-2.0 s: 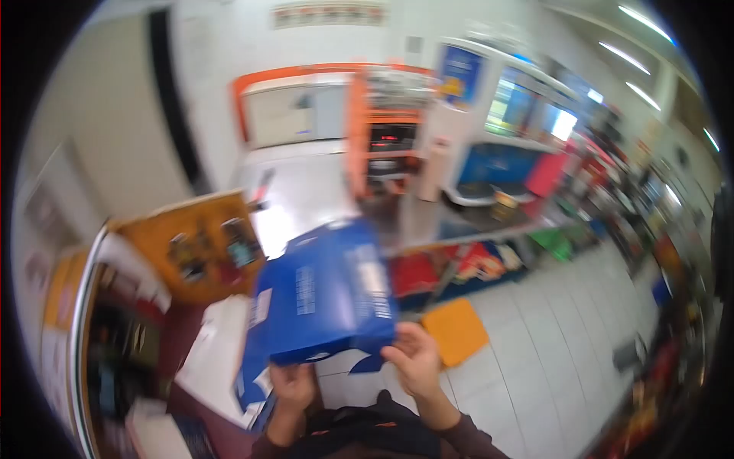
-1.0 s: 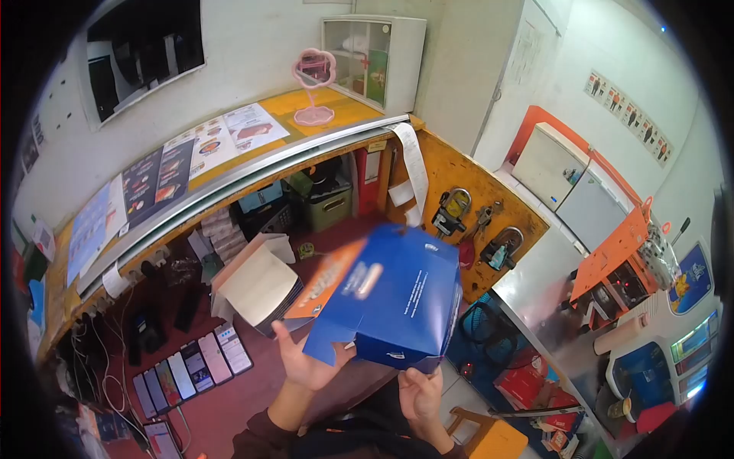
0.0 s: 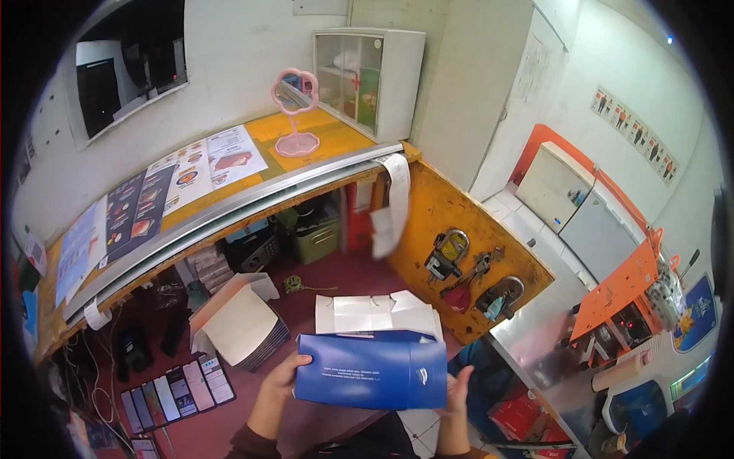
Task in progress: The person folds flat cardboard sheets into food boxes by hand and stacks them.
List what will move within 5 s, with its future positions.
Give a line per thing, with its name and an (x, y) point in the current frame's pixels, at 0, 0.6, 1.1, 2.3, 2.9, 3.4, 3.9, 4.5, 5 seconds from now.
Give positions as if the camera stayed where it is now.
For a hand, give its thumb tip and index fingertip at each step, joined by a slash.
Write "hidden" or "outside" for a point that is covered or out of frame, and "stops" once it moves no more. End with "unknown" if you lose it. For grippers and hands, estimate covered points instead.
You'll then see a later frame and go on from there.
blue and orange cardboard food box: (369, 371) (406, 358) (335, 341) (346, 366) (368, 359) (392, 339) (243, 341) (262, 337) (266, 337)
stack of nested cardboard food boxes: (244, 327) (244, 327) (244, 327) (244, 327) (244, 327) (236, 325) (264, 359) (266, 347) (272, 344)
left hand: (305, 351)/(323, 348) (363, 427)/(382, 418) (326, 399)/(321, 382) (341, 393)/(344, 378) (329, 411)/(325, 410) (216, 358)/(223, 356) (260, 397)/(258, 395) (255, 393)/(258, 389) (247, 385)/(244, 373)
right hand: (458, 382)/(440, 372) (424, 406)/(435, 394) (429, 392)/(405, 385) (369, 390)/(376, 389) (362, 359)/(367, 353) (368, 374)/(376, 370) (254, 405)/(256, 397) (259, 384)/(267, 381) (251, 374)/(254, 374)

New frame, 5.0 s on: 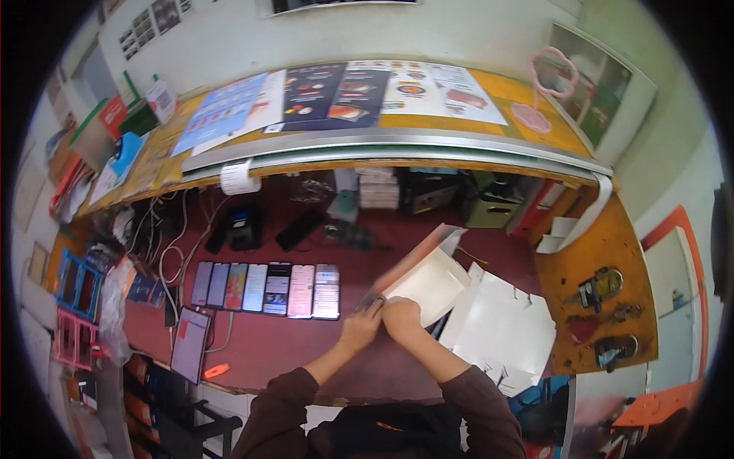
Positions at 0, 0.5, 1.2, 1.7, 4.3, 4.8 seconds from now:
blue and orange cardboard food box: (499, 330) (499, 330) (499, 330) (499, 330) hidden (567, 448)
left hand: (377, 319)/(382, 306) (409, 333)/(405, 321) (339, 293)/(328, 273) (335, 291)/(329, 272) unknown
right hand: (390, 311)/(392, 311) (449, 255)/(457, 261) (487, 279)/(476, 277) (499, 297)/(488, 294) unknown

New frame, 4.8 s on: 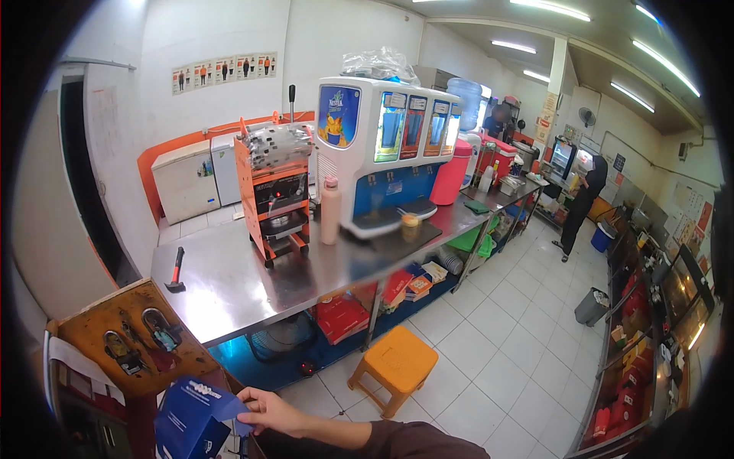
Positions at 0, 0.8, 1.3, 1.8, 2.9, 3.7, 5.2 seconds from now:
blue and orange cardboard food box: (201, 422) (223, 384) (234, 437) (186, 414) (151, 432) (177, 435) hidden
left hand: (223, 458)/(206, 454) (233, 449)/(205, 441) (236, 454)/(202, 445) outside/(204, 451) outside/(191, 458) outside outside
right hand: (239, 416)/(236, 415) outside/(237, 449) (253, 416)/(244, 416) (225, 449)/(216, 437) (203, 407)/(196, 412) (187, 449)/(180, 434) outside

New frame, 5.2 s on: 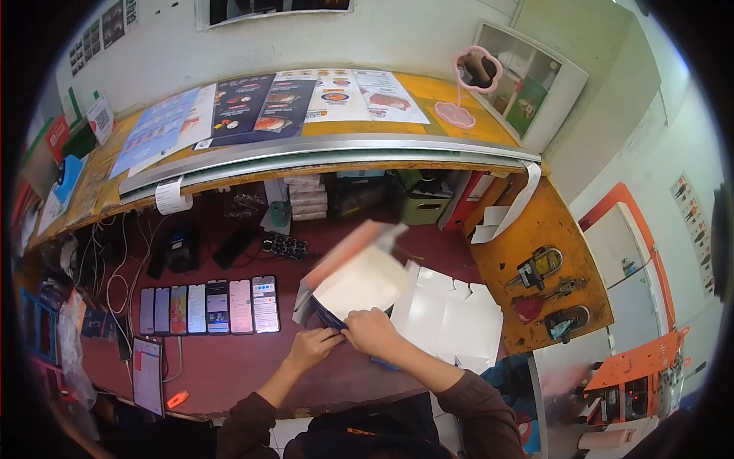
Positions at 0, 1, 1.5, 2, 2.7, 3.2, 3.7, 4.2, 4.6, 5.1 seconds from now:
stack of nested cardboard food boxes: (350, 304) (355, 288) stops
flat white and blue cardboard box sheet: (447, 319) (447, 319) (448, 315) (459, 317) (481, 318) (493, 333) (502, 327) (500, 326) (481, 368) (464, 400)
left hand: (334, 340)/(339, 336) (320, 325)/(318, 313) (406, 323)/(396, 308) (413, 313)/(408, 313) (421, 326)/(415, 322) (424, 345)/(419, 334) (425, 336)/(421, 322) (425, 339)/(420, 323) (413, 376)/(409, 364) (404, 392)/(401, 361)
right hand: (345, 332)/(354, 329) (335, 319)/(337, 315) (481, 330)/(505, 325) (498, 332)/(508, 330) (517, 357)/(529, 350) (540, 372)/(547, 365) (555, 364)/(556, 358) (553, 365)/(569, 354) (516, 330)/(524, 314) (485, 382)/(492, 375)

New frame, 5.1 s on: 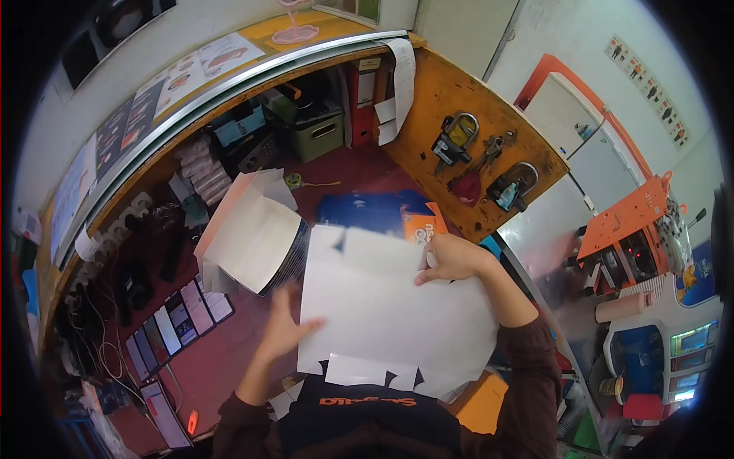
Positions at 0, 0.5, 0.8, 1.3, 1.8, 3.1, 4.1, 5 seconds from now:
flat white and blue cardboard box sheet: (392, 312) (394, 322) (392, 326) (387, 323) (383, 325) (372, 286) (376, 291) (380, 291)
left hand: (329, 324)/(313, 290) (421, 276)/(398, 261) (419, 272)/(393, 263) (340, 269)/(339, 268) (352, 268)/(349, 266) (323, 319)/(328, 324) (352, 338)/(342, 315) (365, 326)/(353, 323)
right hand: (419, 283)/(428, 271) (422, 298)/(433, 288) (419, 308)/(428, 300) (424, 294)/(432, 278) (372, 283)/(380, 261) (347, 333)/(353, 320) (384, 327)/(391, 326) (388, 334)/(391, 330)

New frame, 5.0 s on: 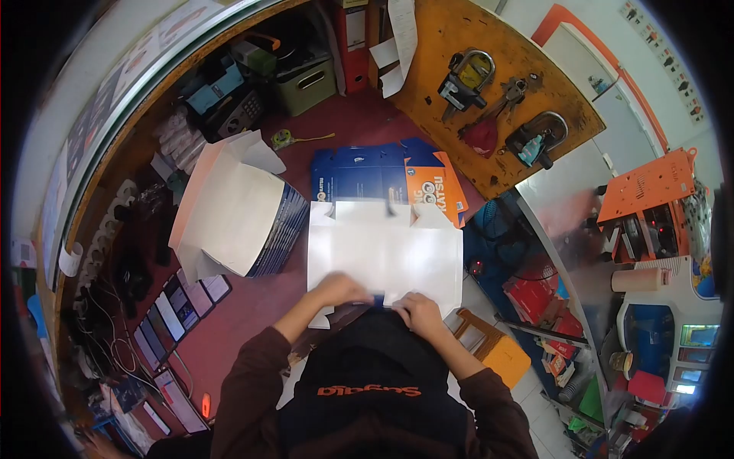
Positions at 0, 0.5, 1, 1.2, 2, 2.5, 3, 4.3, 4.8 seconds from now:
left hand: (368, 300)/(356, 296) (352, 318)/(366, 307) (366, 301)/(368, 276) (364, 282)/(368, 246) (358, 286)/(369, 243) (360, 282)/(362, 244) (346, 260)/(329, 225) unknown
right hand: (395, 309)/(398, 303) (388, 289)/(399, 286) (397, 233)/(402, 204) (406, 227)/(407, 203) (400, 256)/(401, 237) (378, 220)/(376, 200) (374, 236)/(372, 234) unknown

